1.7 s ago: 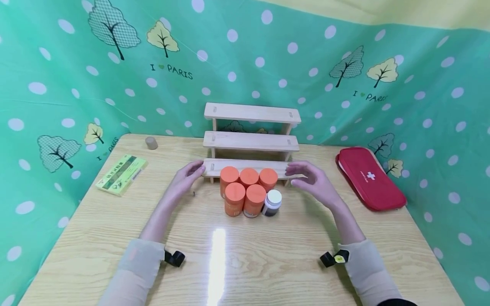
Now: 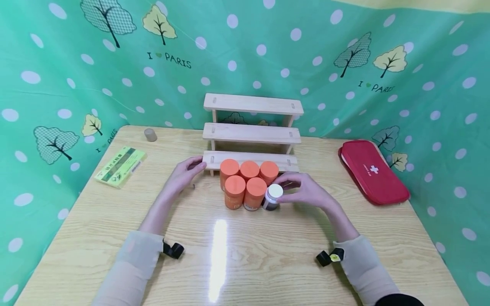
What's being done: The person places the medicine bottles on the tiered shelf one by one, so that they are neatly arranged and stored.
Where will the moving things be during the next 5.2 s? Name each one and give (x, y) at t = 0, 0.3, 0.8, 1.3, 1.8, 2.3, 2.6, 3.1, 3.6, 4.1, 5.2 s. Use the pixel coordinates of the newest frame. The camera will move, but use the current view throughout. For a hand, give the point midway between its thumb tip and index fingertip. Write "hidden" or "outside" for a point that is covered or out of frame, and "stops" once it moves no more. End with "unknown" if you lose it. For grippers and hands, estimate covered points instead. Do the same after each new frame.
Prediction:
white-capped purple medicine bottle: (273, 197) (274, 197) (285, 191) (298, 169) (296, 136) (279, 105) (266, 89) (243, 82) (235, 87) stops
right hand: (272, 194) (274, 193) (287, 184) (302, 160) (299, 126) (279, 92) (266, 76) (240, 67) (230, 72) (229, 74) (264, 81)

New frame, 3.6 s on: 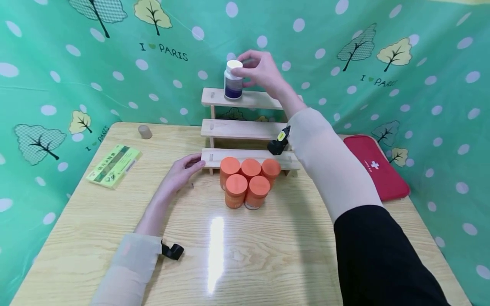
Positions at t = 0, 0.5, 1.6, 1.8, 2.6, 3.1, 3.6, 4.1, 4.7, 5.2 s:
right hand: (229, 66) (228, 68) (265, 74) (276, 91) (283, 144) (280, 154) (272, 166) (269, 169) stops

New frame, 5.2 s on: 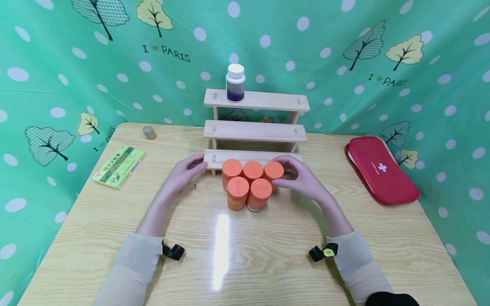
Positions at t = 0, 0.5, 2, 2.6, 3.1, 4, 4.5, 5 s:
orange medicine bottle: (273, 174) (273, 175) (283, 132) (280, 94) (267, 80) (263, 80) stops
right hand: (270, 172) (271, 172) (286, 120) (281, 77) (267, 61) (262, 63) stops

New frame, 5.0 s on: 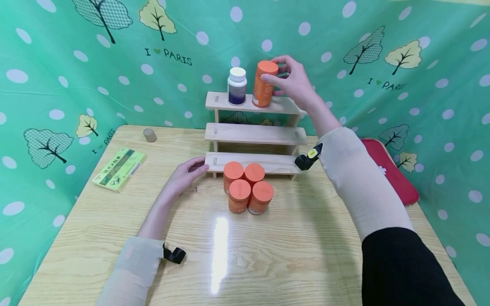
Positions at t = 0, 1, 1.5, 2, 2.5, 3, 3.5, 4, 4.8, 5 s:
orange medicine bottle: (261, 197) (261, 197) (261, 197) (261, 197) (261, 197) (261, 197) (260, 198) (262, 198) (278, 185) (281, 180)
right hand: (263, 67) (274, 71) (290, 104) (283, 156) (270, 175) (263, 188) (259, 196) (259, 195) (280, 178) (285, 172)

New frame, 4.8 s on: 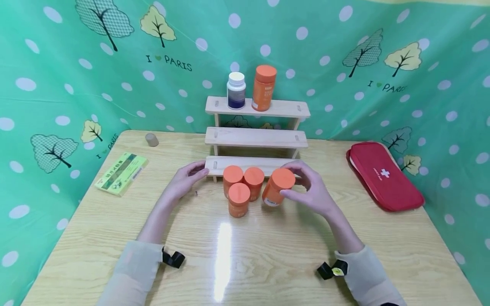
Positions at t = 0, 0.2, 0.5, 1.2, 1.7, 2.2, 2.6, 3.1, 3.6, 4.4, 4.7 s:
orange medicine bottle: (278, 188) (281, 183) (284, 178) (296, 140) (302, 100) (296, 86) (290, 89) stops
right hand: (279, 181) (284, 175) (287, 170) (300, 128) (307, 84) (299, 68) (292, 71) (290, 73) (290, 74) (291, 74) (295, 73)

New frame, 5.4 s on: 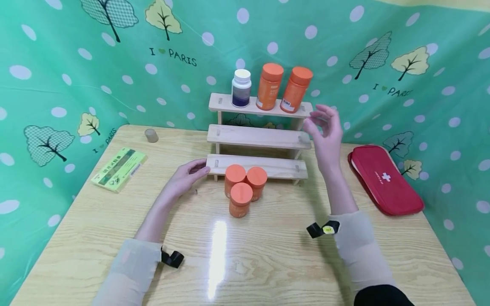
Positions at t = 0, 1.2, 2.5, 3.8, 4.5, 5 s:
orange medicine bottle: (256, 183) (256, 183) (255, 182) (265, 166) (255, 132) (243, 121)
right hand: (309, 112) (267, 164) (252, 180) (265, 157) (254, 119) (241, 107)

